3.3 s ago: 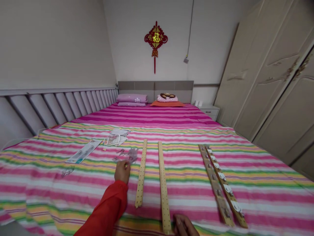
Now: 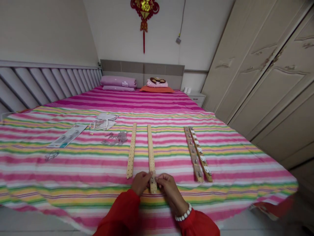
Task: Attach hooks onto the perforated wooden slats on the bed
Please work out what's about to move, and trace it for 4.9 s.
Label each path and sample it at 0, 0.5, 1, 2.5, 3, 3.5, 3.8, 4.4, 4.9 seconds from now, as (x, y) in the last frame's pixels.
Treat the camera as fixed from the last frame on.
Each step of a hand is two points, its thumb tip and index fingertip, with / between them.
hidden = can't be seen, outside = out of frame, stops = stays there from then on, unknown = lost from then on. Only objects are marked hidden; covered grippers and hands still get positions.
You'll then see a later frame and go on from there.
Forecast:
clear adhesive hook: hidden hidden hidden hidden (114, 143) (118, 153) (143, 162) (154, 163) (154, 165)
right hand: (156, 177)/(160, 183) (153, 181)/(154, 183) (149, 182)/(154, 183) unknown

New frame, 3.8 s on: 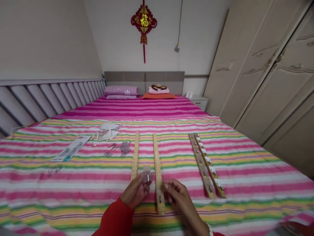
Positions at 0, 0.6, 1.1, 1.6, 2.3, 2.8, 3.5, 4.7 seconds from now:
clear adhesive hook: (147, 176) (159, 177) (159, 179) (160, 180) stops
left hand: (146, 173)/(147, 172) (159, 174)/(159, 175) (161, 176)/(157, 177) (158, 176)/(156, 177) (157, 176)/(154, 177) (157, 174)/(153, 177) (161, 174)/(154, 175) (106, 155)/(110, 152)
right hand: (165, 184)/(163, 185) (162, 172)/(164, 175) (161, 173)/(163, 176) (162, 174)/(163, 177) (161, 174)/(164, 177) (161, 175)/(163, 176) (157, 183)/(162, 175) (164, 175)/(163, 172)

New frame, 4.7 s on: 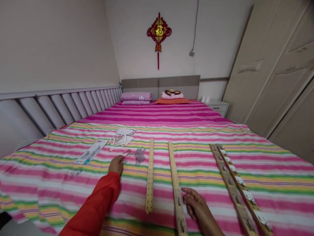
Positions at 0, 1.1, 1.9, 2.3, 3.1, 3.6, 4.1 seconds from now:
clear adhesive hook: (125, 156) (164, 190) (181, 200) (181, 195) (177, 182) stops
left hand: (121, 161)/(125, 158) (164, 192)/(161, 188) (175, 195)/(173, 195) (182, 196)/(178, 193) (177, 181)/(173, 180) (175, 180)/(173, 179) (175, 181)/(171, 179)
right hand: (184, 194)/(182, 189) (182, 201)/(183, 191) (188, 193)/(185, 193) (186, 186)/(184, 182) (179, 179)/(178, 178) stops

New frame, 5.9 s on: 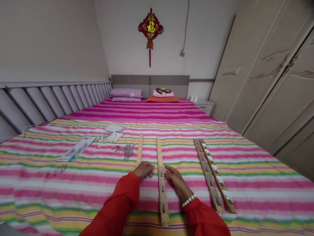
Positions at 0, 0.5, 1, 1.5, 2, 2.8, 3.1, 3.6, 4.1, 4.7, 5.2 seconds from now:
clear adhesive hook: hidden hidden (125, 155) (125, 155) (121, 159) (162, 168) (162, 168) (162, 165) (161, 160) stops
left hand: (155, 167)/(153, 170) (128, 161)/(126, 158) (127, 157)/(125, 157) (127, 156)/(125, 158) (122, 156)/(122, 157) (163, 171)/(160, 173) (160, 165)/(157, 169) (164, 157)/(160, 162) (161, 157)/(158, 157) (159, 158)/(157, 159) (160, 159)/(156, 158)
right hand: (165, 175)/(165, 166) (166, 173)/(165, 166) (166, 172)/(166, 166) (166, 172)/(166, 167) (167, 172)/(166, 166) (165, 169)/(164, 170) (166, 168)/(166, 172) (165, 166)/(165, 167) (164, 162)/(165, 162) stops

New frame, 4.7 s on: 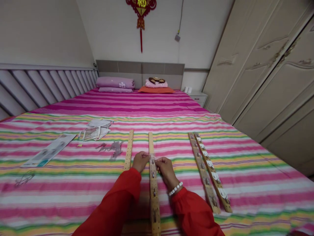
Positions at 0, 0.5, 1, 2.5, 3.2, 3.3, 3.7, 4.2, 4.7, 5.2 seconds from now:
clear adhesive hook: hidden hidden hidden hidden (108, 157) (110, 158) (122, 166) (148, 173) (152, 170) (152, 151)
left hand: (151, 156)/(149, 157) (151, 157)/(147, 157) (151, 157)/(147, 159) (125, 152)/(123, 153) (109, 155)/(107, 159) unknown
right hand: (155, 160)/(157, 163) (154, 162)/(157, 161) (150, 162)/(157, 160) (158, 163)/(158, 162) (159, 163)/(158, 158) (159, 163)/(159, 159) (161, 159)/(162, 160) (155, 162)/(152, 168) (156, 160)/(156, 163) (155, 149)/(155, 149)

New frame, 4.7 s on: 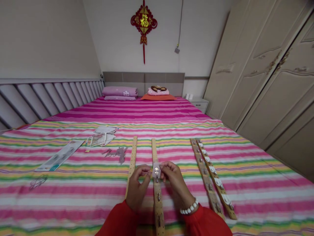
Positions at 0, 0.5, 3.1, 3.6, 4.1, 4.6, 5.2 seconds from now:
perforated wooden slat: (157, 186) (157, 186) (157, 186) (157, 184) (159, 194) (159, 203) (160, 202)
clear adhesive hook: (156, 172) (156, 156) (155, 155) (155, 160) stops
left hand: (152, 174)/(151, 172) (156, 154)/(152, 156) (157, 152)/(152, 155) (150, 150)/(152, 159) (153, 162)/(154, 172) (155, 182)/(155, 179) (154, 180)/(152, 176)
right hand: (160, 165)/(160, 168) (158, 155)/(159, 154) (151, 159)/(158, 152) (159, 151)/(159, 157) (159, 161)/(157, 170) unknown

